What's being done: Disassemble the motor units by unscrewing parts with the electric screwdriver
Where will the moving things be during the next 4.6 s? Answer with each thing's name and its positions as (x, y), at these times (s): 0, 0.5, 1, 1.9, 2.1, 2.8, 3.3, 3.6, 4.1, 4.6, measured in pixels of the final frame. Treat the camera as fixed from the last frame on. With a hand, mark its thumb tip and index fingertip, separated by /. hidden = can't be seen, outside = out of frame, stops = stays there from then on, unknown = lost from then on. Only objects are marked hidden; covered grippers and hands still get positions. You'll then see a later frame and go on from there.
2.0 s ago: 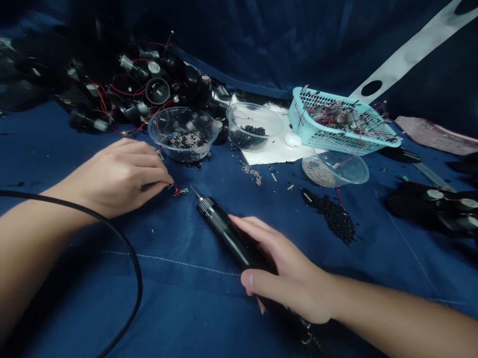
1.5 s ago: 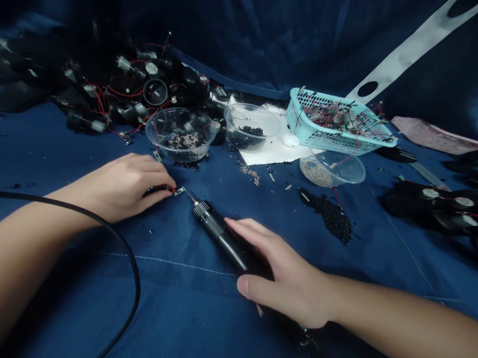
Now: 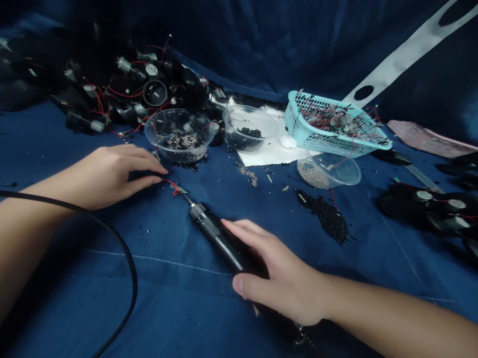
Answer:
left hand: (160, 176)/(166, 174) (161, 179)/(158, 179) (163, 179)/(160, 178) (168, 182)/(167, 185) (169, 183)/(168, 185) (173, 185)/(173, 186) (176, 188)/(179, 188) (175, 188)/(179, 188) (172, 187)/(175, 188) (175, 184)/(178, 186)

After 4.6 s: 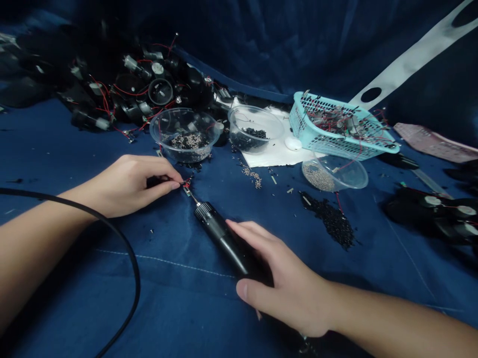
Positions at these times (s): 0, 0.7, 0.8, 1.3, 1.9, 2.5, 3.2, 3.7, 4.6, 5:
small circuit board with red wires: (187, 188) (189, 187) (190, 187) (190, 184) (198, 171) (198, 170) (197, 169) (183, 181) (181, 186) (186, 185)
left hand: (179, 184)/(182, 186) (187, 186)/(188, 189) (187, 186)/(189, 189) (176, 177)/(174, 179) (165, 174)/(166, 176) (193, 175)/(188, 176) (194, 174)/(188, 177) (168, 179)/(178, 175) (183, 196)/(188, 185) (179, 183)/(185, 181)
right hand: (233, 287)/(216, 230) (233, 287)/(216, 229) (233, 286)/(215, 230) (233, 277)/(218, 223) (233, 276)/(217, 227) (232, 279)/(217, 225) (232, 281)/(216, 228) (231, 282)/(217, 221) (230, 282)/(217, 224) (235, 280)/(219, 233)

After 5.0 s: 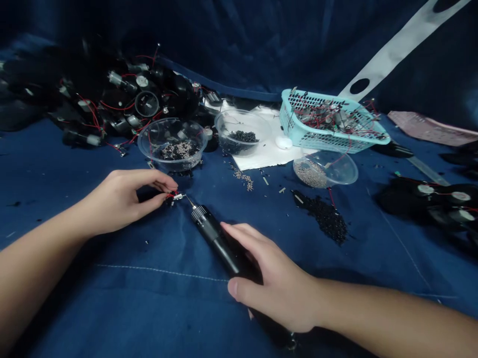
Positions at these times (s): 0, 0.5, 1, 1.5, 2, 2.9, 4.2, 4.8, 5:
black electric screwdriver: (236, 263) (242, 272) (261, 331) hidden (392, 245) (422, 254) (390, 271) (399, 258) (384, 250)
small circuit board with red wires: (177, 196) (163, 204) (180, 221) (195, 221) (214, 246) (222, 251) (222, 252) (208, 254) (208, 254)
left hand: (170, 194)/(177, 191) (159, 207)/(168, 194) (178, 220)/(184, 217) (189, 224)/(202, 216) (205, 242)/(208, 242) (212, 249)/(221, 245) (217, 246)/(220, 241) (209, 238)/(220, 238) (202, 251)/(206, 241)
right hand: (227, 286)/(211, 240) (244, 285)/(217, 254) outside/(245, 288) unknown

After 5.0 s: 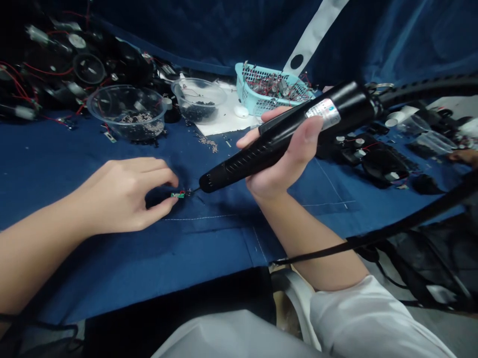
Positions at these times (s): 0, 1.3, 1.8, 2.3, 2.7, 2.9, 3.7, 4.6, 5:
black electric screwdriver: (284, 138) (279, 153) (283, 153) (270, 156) (268, 165) (261, 166) (264, 155) (272, 139) (274, 140)
left hand: (175, 194)/(177, 189) (172, 188)/(171, 193) (175, 191)/(170, 197) (175, 190)/(170, 198) (174, 193)/(169, 203) (167, 186)/(163, 191) (175, 193)/(169, 201) (179, 192)/(176, 192) (179, 191)/(176, 192)
right hand: (306, 124)/(265, 117) (291, 148)/(254, 132) (303, 155)/(256, 133) (290, 162)/(250, 136) (283, 178)/(238, 148) (274, 181)/(235, 149) (275, 155)/(243, 137) (295, 114)/(255, 125) (295, 121)/(252, 131)

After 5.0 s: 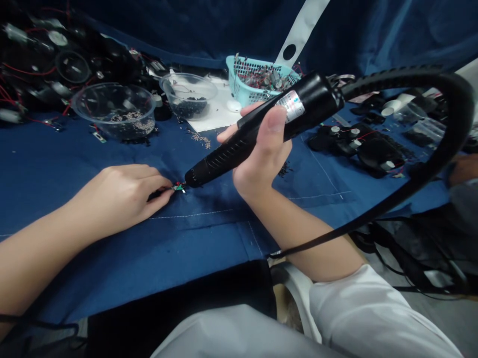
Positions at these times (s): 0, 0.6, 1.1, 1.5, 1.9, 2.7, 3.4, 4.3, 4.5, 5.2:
black electric screwdriver: (260, 131) (253, 133) (252, 133) (252, 132) (252, 133) (252, 141) (249, 125) (263, 125) (259, 127) (259, 131)
small circuit board with red wires: (179, 187) (179, 187) (179, 187) (179, 186) (178, 186) (177, 188) (177, 186) (162, 170) (160, 177) hidden
left hand: (171, 189)/(169, 190) (172, 190)/(169, 192) (174, 190)/(173, 191) (174, 190)/(172, 190) (174, 192)/(172, 194) (170, 190)/(168, 195) (171, 186)/(168, 197) (151, 172)/(155, 174) (147, 177)/(148, 179) unknown
right hand: (278, 110)/(239, 124) (263, 114)/(220, 135) (260, 109)/(223, 139) (256, 114)/(224, 139) (258, 114)/(223, 139) (261, 135)/(224, 140) (266, 108)/(225, 133) (280, 100)/(240, 118) (269, 107)/(237, 115) (267, 102)/(238, 116)

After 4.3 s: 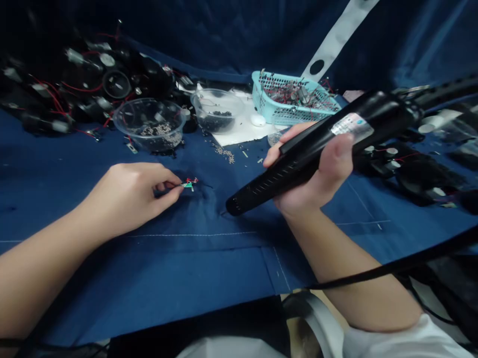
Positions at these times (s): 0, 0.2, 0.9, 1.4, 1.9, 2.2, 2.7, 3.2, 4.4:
black electric screwdriver: (317, 154) (313, 156) (312, 160) (310, 162) (302, 162) (301, 164) (307, 152) (305, 145) (301, 142)
round black motor unit with red wires: hidden outside outside (82, 165) (155, 158) (198, 183) (199, 183) (205, 189) (205, 187)
right hand: (347, 131)/(287, 143) (330, 137)/(284, 140) (333, 133)/(284, 141) (329, 133)/(283, 142) (330, 133)/(280, 140) (327, 134)/(279, 139) (352, 127)/(299, 133) (342, 119)/(293, 131) (337, 108)/(288, 130)

